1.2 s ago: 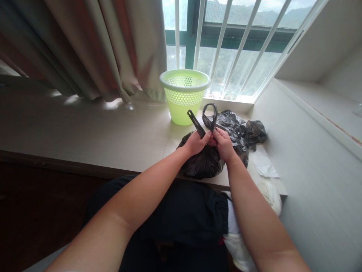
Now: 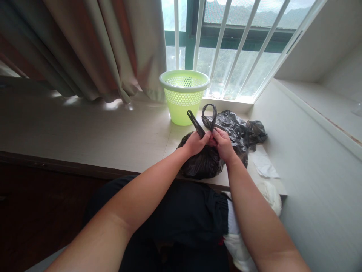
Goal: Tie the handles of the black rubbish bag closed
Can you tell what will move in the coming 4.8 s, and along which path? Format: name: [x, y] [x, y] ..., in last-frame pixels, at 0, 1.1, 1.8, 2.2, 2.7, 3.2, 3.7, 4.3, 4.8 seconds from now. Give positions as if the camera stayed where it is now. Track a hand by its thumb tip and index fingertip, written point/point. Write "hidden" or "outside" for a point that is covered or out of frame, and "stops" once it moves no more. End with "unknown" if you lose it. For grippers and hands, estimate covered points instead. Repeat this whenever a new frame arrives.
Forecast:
left hand: [212, 132]/[211, 140] [213, 132]/[211, 140] [214, 132]/[209, 144] [215, 134]/[214, 140] [215, 129]/[218, 127] [217, 135]/[212, 127] [209, 123]/[202, 132] [206, 125]/[201, 132] [203, 133]/[207, 137]
right hand: [212, 129]/[214, 139] [212, 129]/[214, 139] [210, 129]/[212, 138] [206, 132]/[206, 138] [198, 143]/[197, 141] [205, 133]/[207, 141] [209, 131]/[207, 140] [209, 130]/[211, 141] [210, 131]/[208, 138]

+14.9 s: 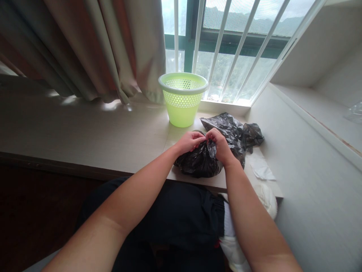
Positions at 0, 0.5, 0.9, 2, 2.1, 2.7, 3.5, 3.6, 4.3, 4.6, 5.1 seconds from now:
right hand: [208, 141]/[207, 142] [208, 141]/[207, 142] [208, 141]/[207, 141] [210, 142]/[208, 143] [209, 142]/[208, 142] [208, 141]/[207, 141] [206, 141]/[207, 141] [206, 141]/[207, 141] [213, 131]/[212, 142] stops

